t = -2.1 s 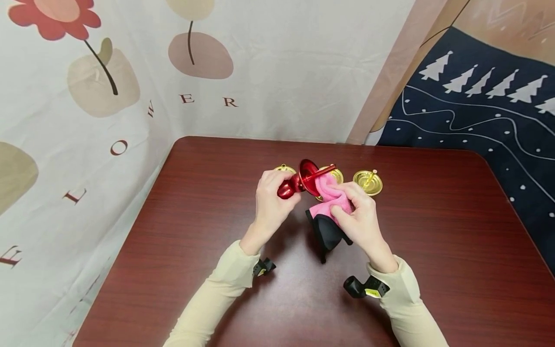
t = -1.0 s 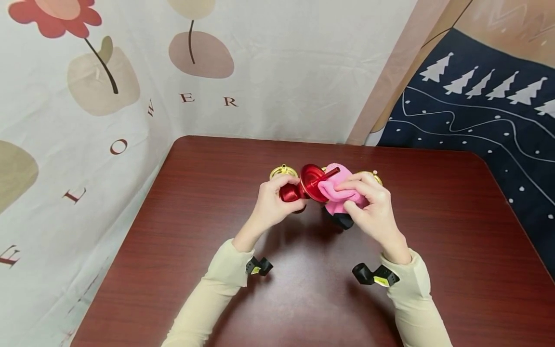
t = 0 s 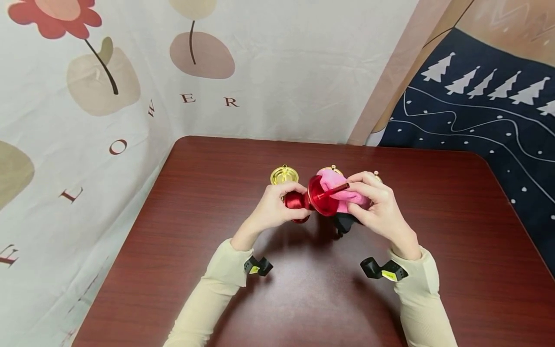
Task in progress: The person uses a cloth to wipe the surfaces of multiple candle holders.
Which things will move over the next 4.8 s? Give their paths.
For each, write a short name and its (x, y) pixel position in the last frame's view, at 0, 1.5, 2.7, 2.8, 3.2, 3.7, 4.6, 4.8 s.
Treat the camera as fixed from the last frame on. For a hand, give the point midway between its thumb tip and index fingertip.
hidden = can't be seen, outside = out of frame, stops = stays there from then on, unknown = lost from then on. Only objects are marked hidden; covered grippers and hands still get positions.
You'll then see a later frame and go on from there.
red metal candle holder: (312, 200) (325, 176) (330, 168) (327, 166) (320, 164) (310, 179) (324, 170) (324, 171)
pink cloth with black trim: (343, 199) (330, 209) (325, 208) (323, 208) (322, 209) (325, 207) (332, 204) (330, 204)
left hand: (301, 204) (309, 191) (306, 180) (303, 177) (299, 175) (303, 182) stops
right hand: (337, 196) (335, 181) (333, 182) (330, 183) (319, 190) (316, 187) (331, 177) (329, 178)

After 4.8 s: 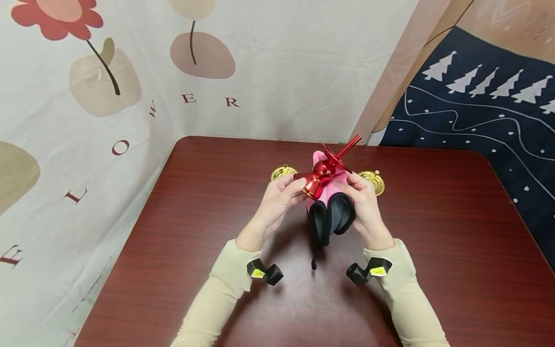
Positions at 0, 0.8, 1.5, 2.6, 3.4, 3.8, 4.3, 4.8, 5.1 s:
red metal candle holder: (324, 171) (322, 167) (323, 168) (281, 171) (244, 171) (236, 173) (234, 174) stops
pink cloth with black trim: (330, 203) (331, 209) (331, 209) (346, 207) (405, 212) (412, 214) (417, 221) (421, 228) (423, 231)
left hand: (300, 181) (300, 180) (302, 181) (277, 175) (241, 177) (233, 178) (231, 179) stops
right hand: (330, 178) (328, 179) (326, 179) (347, 187) (424, 195) (430, 201) unknown

